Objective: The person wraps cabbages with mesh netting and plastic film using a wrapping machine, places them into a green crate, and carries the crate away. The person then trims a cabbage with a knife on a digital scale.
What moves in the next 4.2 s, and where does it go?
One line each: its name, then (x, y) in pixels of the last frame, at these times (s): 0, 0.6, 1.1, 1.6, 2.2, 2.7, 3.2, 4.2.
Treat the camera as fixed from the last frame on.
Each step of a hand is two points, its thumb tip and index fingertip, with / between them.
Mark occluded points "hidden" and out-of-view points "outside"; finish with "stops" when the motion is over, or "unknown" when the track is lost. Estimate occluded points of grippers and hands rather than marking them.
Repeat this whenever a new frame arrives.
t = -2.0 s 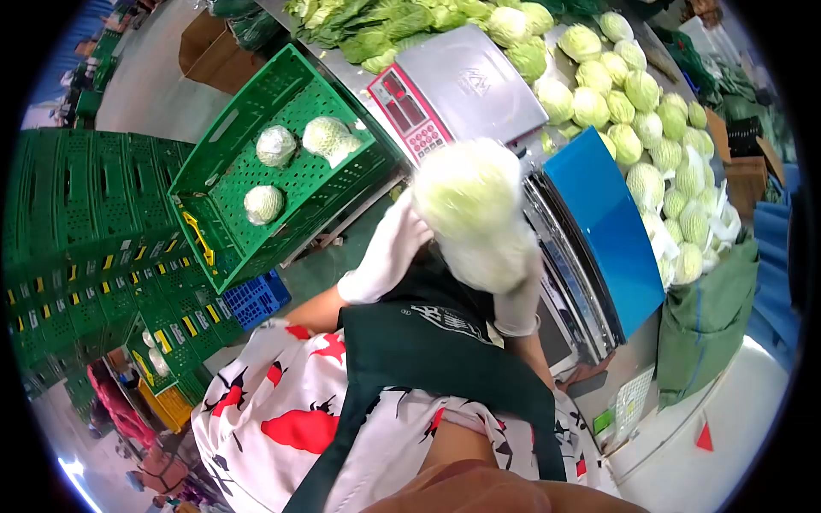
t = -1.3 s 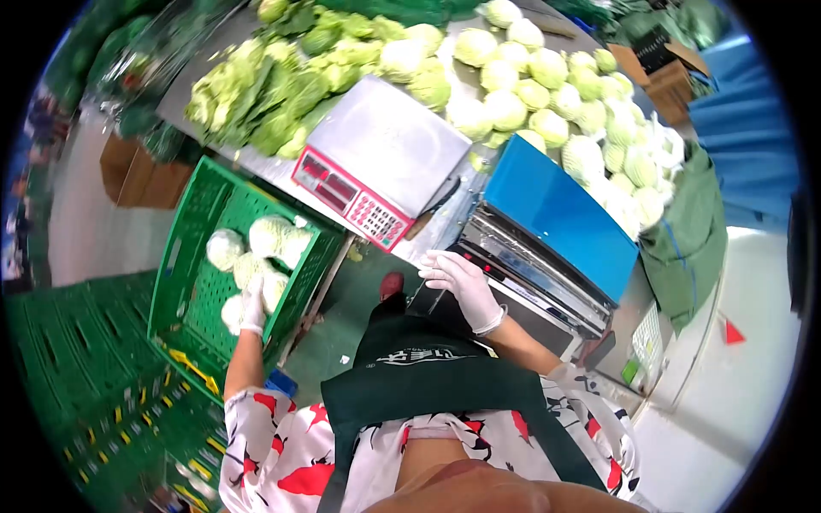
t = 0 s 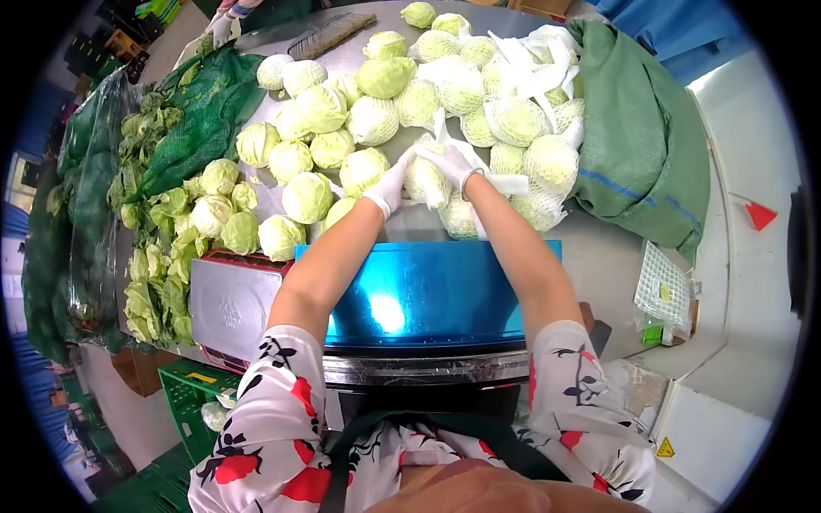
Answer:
cabbage in white mesh: (427, 180) (441, 327) (447, 338) (447, 338) (437, 391) (418, 432) (423, 432) (357, 457)
left hand: (414, 147)/(423, 159) (410, 340)/(402, 292) (345, 375)/(318, 351) (330, 455)/(304, 364) (418, 432)/(412, 379) (389, 440)/(398, 431) (360, 442)/(368, 434) (318, 459)/(336, 451)
right hand: (417, 150)/(437, 147) (455, 336)/(478, 296) (489, 364)/(513, 350) (554, 418)/(567, 381) (450, 427)/(462, 365) (435, 438)/(429, 435) (487, 432)/(478, 441) (391, 434)/(389, 414)

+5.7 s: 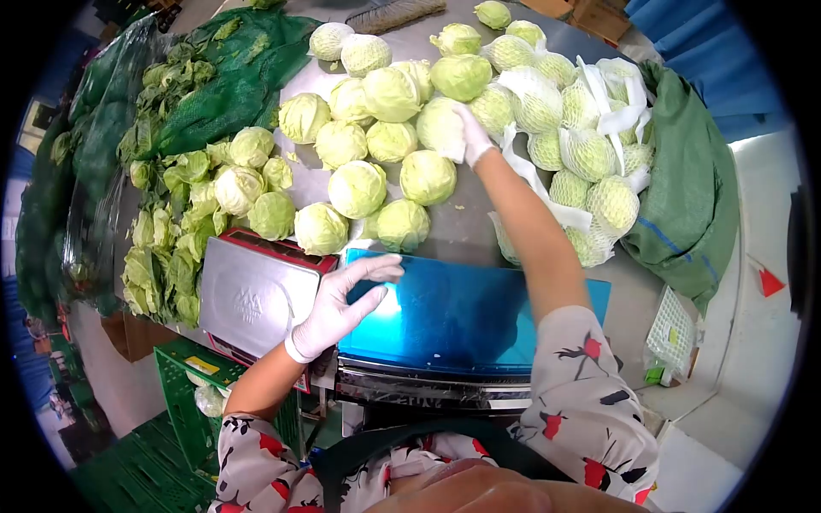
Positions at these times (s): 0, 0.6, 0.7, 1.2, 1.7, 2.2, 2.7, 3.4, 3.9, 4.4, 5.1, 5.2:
large cabbage in white mesh: (443, 126) (490, 352) (492, 356) (498, 350) (498, 350) (511, 361) (524, 365) (518, 356) (506, 349) (324, 382) (217, 421) (214, 416)
left hand: (385, 292)/(396, 257) (485, 381)/(475, 314) (480, 378)/(470, 316) (374, 395)/(343, 371) (435, 401)/(421, 370) (511, 405)/(519, 336) (517, 402)/(522, 328) (507, 389)/(512, 344) (520, 395)/(493, 327) (326, 445)/(280, 380) (198, 446)/(198, 407) (193, 441)/(197, 403)
right hand: (452, 103)/(442, 109) (511, 355)/(526, 326) (518, 362)/(530, 334) (524, 394)/(546, 382) (558, 400)/(569, 387) (543, 360)/(553, 334) (572, 354)/(577, 346) (533, 412)/(558, 386) (506, 407)/(544, 342) (344, 435)/(348, 369) (177, 299)/(177, 252) (182, 300)/(182, 247)

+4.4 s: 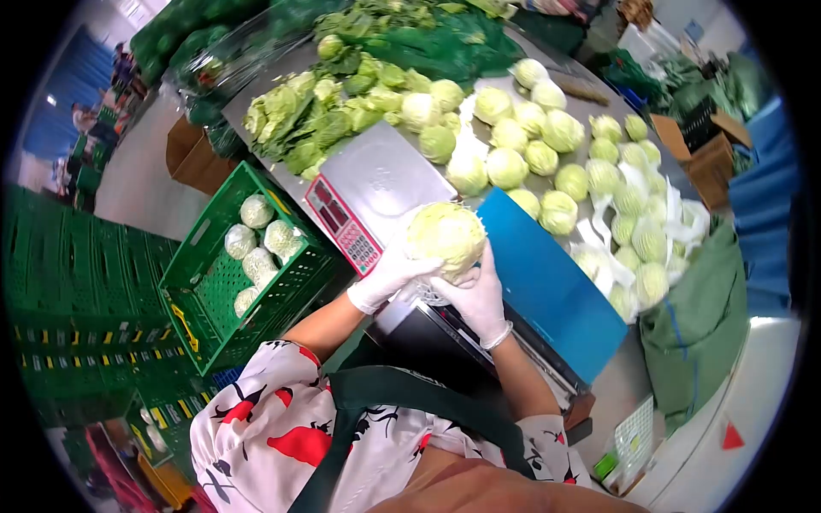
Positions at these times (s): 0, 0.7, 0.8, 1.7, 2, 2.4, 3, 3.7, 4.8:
large cabbage in white mesh: (445, 239) (281, 234) (277, 231) (289, 219) (300, 214) (299, 220) (317, 163) (337, 155) (336, 156)
wooden-handled knife: hidden hidden hidden hidden (421, 250) (425, 244) (431, 234) (337, 150) (334, 149)
left hand: (442, 263)/(429, 209) (254, 233)/(272, 214) (250, 227)/(268, 213) (255, 217)/(275, 210) (261, 211)/(286, 201) (274, 224)/(288, 195) (312, 174)/(300, 144) (336, 165)/(316, 139) (329, 164)/(318, 142)
right hand: (439, 279)/(478, 235) (335, 131)/(363, 105) (329, 138)/(358, 109) (399, 237)/(412, 227) (393, 274)/(386, 273) (409, 256)/(400, 262) (400, 239)/(406, 236) (329, 154)/(343, 135) (330, 149)/(336, 136)

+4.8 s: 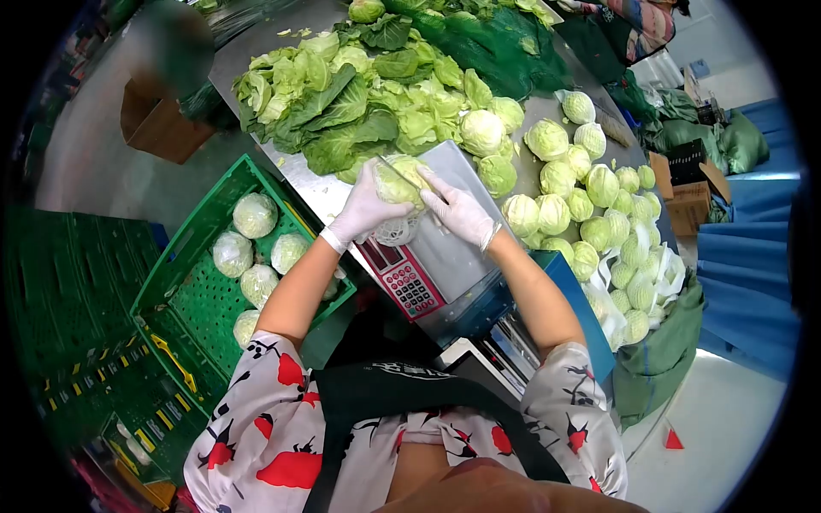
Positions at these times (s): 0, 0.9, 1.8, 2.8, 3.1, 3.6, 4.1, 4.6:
large cabbage in white mesh: (400, 183) (401, 185) (397, 190) (425, 342) (435, 353) (574, 357) (578, 353) (580, 353)
left hand: (411, 207)/(379, 160) (410, 207)/(385, 160) (400, 166)/(368, 128) (408, 274)/(447, 291) (441, 324)/(463, 326) (595, 331)/(601, 328) (581, 363)/(586, 341) (516, 353)/(533, 332)
right hand: (423, 193)/(420, 169) (468, 59)/(490, 51) (462, 291)/(470, 289) (467, 318)/(465, 316) (514, 335)/(517, 332) (599, 376)/(603, 361) (599, 369)/(590, 359) (562, 400)/(573, 400)

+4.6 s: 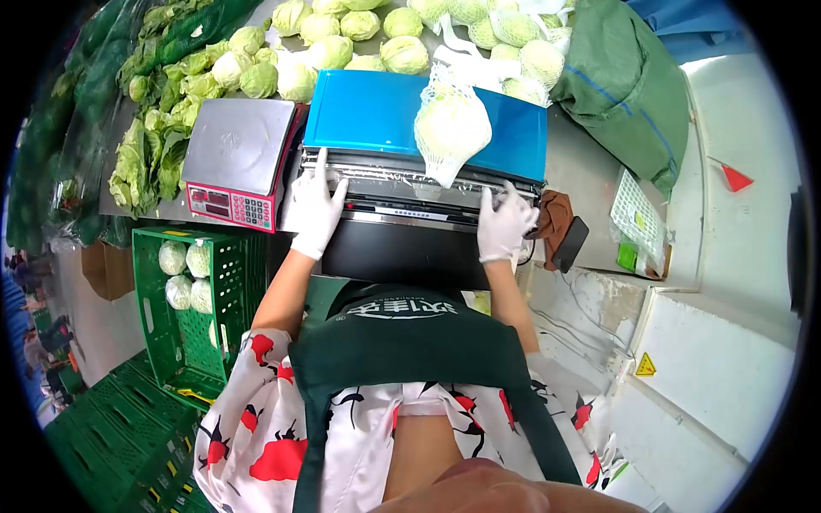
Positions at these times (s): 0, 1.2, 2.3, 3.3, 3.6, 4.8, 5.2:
large cabbage in white mesh: (452, 126) (429, 231) (407, 298) (331, 281) (323, 278) (275, 294) (178, 328)
left hand: (342, 181)/(325, 150) (412, 230)/(421, 213) (376, 302)/(378, 300) (327, 279)/(334, 254) (297, 263)/(313, 251) (268, 331)/(234, 280) (180, 330)/(172, 335)
right hand: (487, 192)/(509, 184) (448, 231)/(434, 219) (421, 301)/(420, 305) (318, 257)/(309, 256) (308, 252)/(299, 260) (257, 285)/(261, 283) (261, 284)/(269, 282)

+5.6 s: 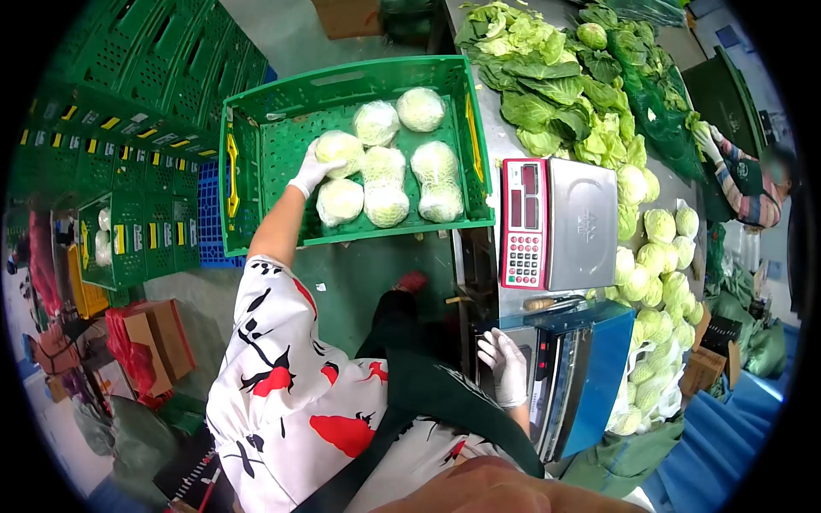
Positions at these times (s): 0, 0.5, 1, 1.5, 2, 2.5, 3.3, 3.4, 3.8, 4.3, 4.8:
large cabbage in white mesh: (339, 153) (339, 153) (336, 153) (354, 163) stops
small green cabbage in white mesh: hidden hidden hidden (659, 325) (659, 325) (654, 330) (627, 266) (627, 262) (625, 263) (641, 328) (611, 412)
left hand: (346, 162)/(323, 138) (343, 166)/(320, 142) (342, 159)/(326, 140) (604, 288)/(623, 268) (673, 334)/(669, 318) (660, 336)/(659, 317) (629, 259)/(626, 225) (624, 245)/(622, 206) (612, 200)/(596, 167) (643, 330)/(639, 299) (608, 389)/(623, 362)
right hand: (503, 338)/(493, 330) (489, 322)/(478, 317) (490, 336)/(483, 327) (574, 399)/(569, 387) (615, 409)/(623, 409) (615, 407)/(624, 404) (614, 406)/(623, 405) (618, 405)/(628, 405) (643, 314)/(646, 306) (651, 338)/(652, 325) (600, 435)/(602, 438)

